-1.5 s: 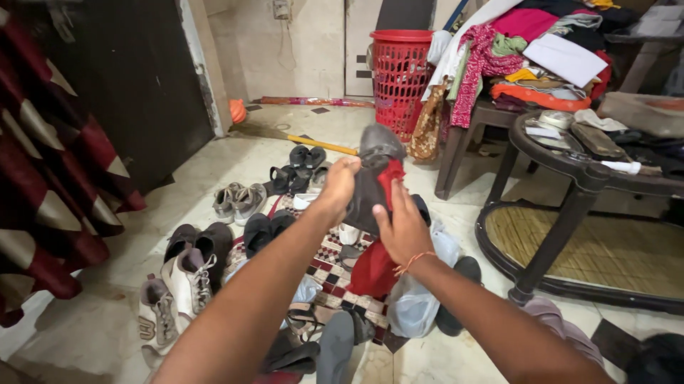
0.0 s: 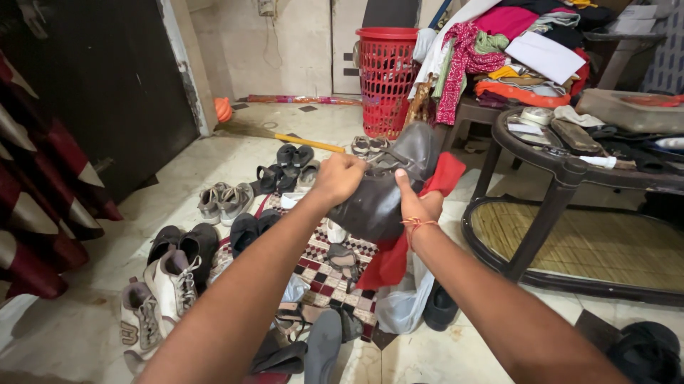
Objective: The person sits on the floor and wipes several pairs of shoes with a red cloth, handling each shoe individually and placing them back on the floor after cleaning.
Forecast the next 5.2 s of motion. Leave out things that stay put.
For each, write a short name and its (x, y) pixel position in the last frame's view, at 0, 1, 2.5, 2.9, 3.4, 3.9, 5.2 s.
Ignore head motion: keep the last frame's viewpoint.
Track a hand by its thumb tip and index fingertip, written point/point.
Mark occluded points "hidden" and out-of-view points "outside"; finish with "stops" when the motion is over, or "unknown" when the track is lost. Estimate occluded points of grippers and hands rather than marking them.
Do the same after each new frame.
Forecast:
gray-brown leather lace-up boot: (387, 187) (399, 174) (365, 183) (365, 203) (367, 199) (378, 203) (380, 173)
red cloth: (411, 229) (405, 219) (420, 181) (407, 178) (417, 184) (412, 210) (380, 248)
left hand: (362, 163)/(362, 167) (356, 157)/(357, 168) (364, 168)/(367, 165) (365, 186)/(368, 178) (360, 179)/(364, 176) (366, 189)/(366, 179) (366, 178)/(368, 174)
right hand: (399, 172)/(413, 193) (403, 183)/(409, 184) (377, 178)/(400, 154) (384, 187)/(403, 160) (388, 196)/(398, 167) (425, 174)/(426, 163) (394, 200)/(399, 189)

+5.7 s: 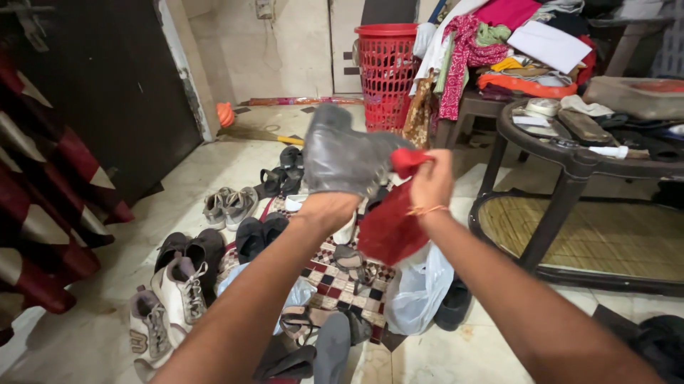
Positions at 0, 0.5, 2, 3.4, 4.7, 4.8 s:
gray-brown leather lace-up boot: (351, 155) (349, 163) (345, 142) (366, 189) (377, 179) (382, 181)
red cloth: (393, 215) (427, 176) (387, 177) (400, 170) (414, 143) (417, 136)
left hand: (363, 185)/(369, 171) (363, 205)/(368, 202) (365, 199)/(379, 172) (371, 215)/(378, 208) (383, 183)/(377, 158) (385, 183)/(381, 158)
right hand: (428, 160)/(428, 155) (354, 193)/(370, 148) (346, 196)/(350, 160) (363, 158)/(362, 137) (398, 164)/(403, 158) (405, 154)/(412, 152)

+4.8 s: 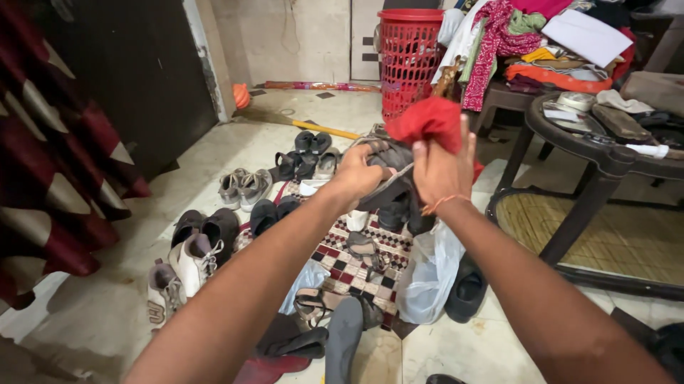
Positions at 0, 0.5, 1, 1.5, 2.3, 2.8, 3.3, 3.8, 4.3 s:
gray-brown leather lace-up boot: (391, 171) (409, 181) (388, 184) (384, 183) (454, 296) (514, 360) outside (488, 350) (488, 350)
red cloth: (430, 126) (461, 206) (475, 168) (460, 199) (511, 255) (500, 259) (514, 288) (522, 307) (509, 313)
left hand: (394, 173)/(391, 147) (385, 175)/(395, 159) (382, 170)/(388, 160) (376, 171)/(380, 168) (427, 286)/(439, 279) (485, 356)/(492, 331) (517, 383)/(526, 375) (396, 270)/(396, 269) (392, 270)/(391, 267)
right hand: (416, 144)/(424, 142) (512, 134)/(504, 156) (426, 146)/(436, 147) (540, 150)/(537, 160) (512, 186)/(530, 189) (478, 219)/(494, 217) (493, 259)/(504, 251) (464, 308)/(465, 284) (450, 308)/(460, 302)

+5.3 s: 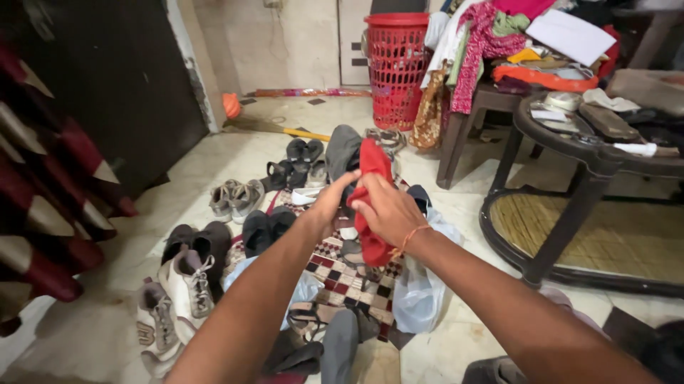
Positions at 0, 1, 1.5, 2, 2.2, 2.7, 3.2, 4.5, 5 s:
red cloth: (373, 197) (380, 152) (441, 199) (404, 152) (418, 209) (412, 208) (409, 189) (389, 189) (390, 219)
black lace-up shoe: (344, 162) (348, 156) (384, 196) (362, 187) (390, 176) (379, 172) (371, 159) (410, 120) (412, 113)
left hand: (355, 172)/(365, 184) (328, 156)/(345, 161) (371, 177)/(370, 188) (355, 160)/(360, 165) (367, 162)/(370, 172) (351, 161)/(365, 166) (342, 153)/(363, 158) (370, 154)/(381, 154) (379, 159)/(390, 162)
right hand: (356, 203)/(364, 185) (366, 161)/(365, 160) (414, 134)/(419, 142) (364, 165)/(371, 148) (416, 132)/(430, 116) (420, 138)/(424, 141) (419, 132)/(406, 132) (367, 158)/(378, 136) (384, 145)/(410, 128)

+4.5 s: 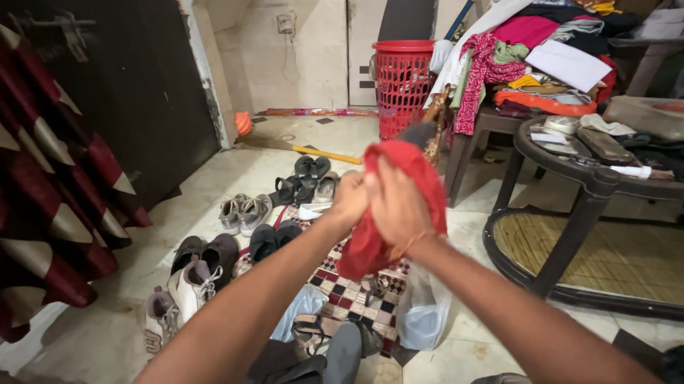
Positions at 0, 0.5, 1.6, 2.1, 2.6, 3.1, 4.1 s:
red cloth: (391, 208) (394, 237) (431, 308) stops
black lace-up shoe: (411, 144) (410, 138) (348, 176) (462, 176) (620, 249) outside hidden
left hand: (374, 175)/(385, 175) (383, 179)/(393, 182) (332, 158)/(350, 167) (451, 169)/(452, 179) (649, 277)/(643, 296) outside unknown
right hand: (371, 178)/(382, 158) (387, 167)/(413, 150) (384, 194)/(376, 212) (486, 177)/(465, 185) outside outside unknown

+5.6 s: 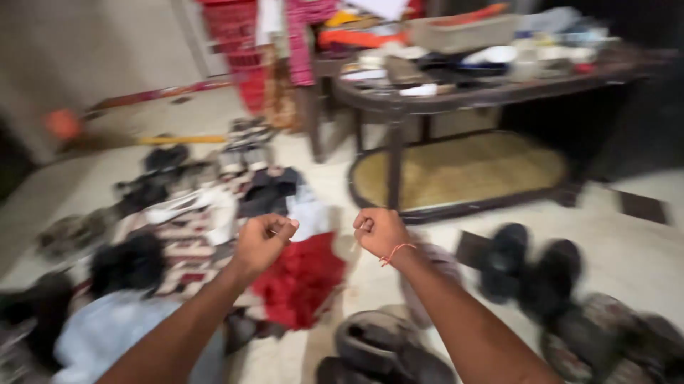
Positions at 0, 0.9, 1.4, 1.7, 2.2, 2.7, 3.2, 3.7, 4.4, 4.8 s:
white lace-up sneaker: (17, 375) (17, 375) (17, 375) (17, 375) (43, 383) (82, 291) (128, 242) (133, 241) (148, 237) (141, 237)
left hand: (294, 225)/(290, 237) (66, 313)/(45, 303) (138, 296)/(133, 284) (102, 309)/(89, 296) (24, 335)/outside (42, 273)/(0, 277) (92, 238)/(58, 231) (96, 233)/(104, 235) (102, 227)/(124, 236) (126, 246)/(143, 236)
right hand: (361, 231)/(358, 227) (153, 315)/(150, 299) (222, 291)/(214, 273) (214, 320)/(210, 298) (216, 325)/(216, 311) (133, 301)/(154, 280) (177, 249)/(184, 220) (178, 240)/(181, 205) (200, 224)/(204, 200) (200, 237)/(212, 210)

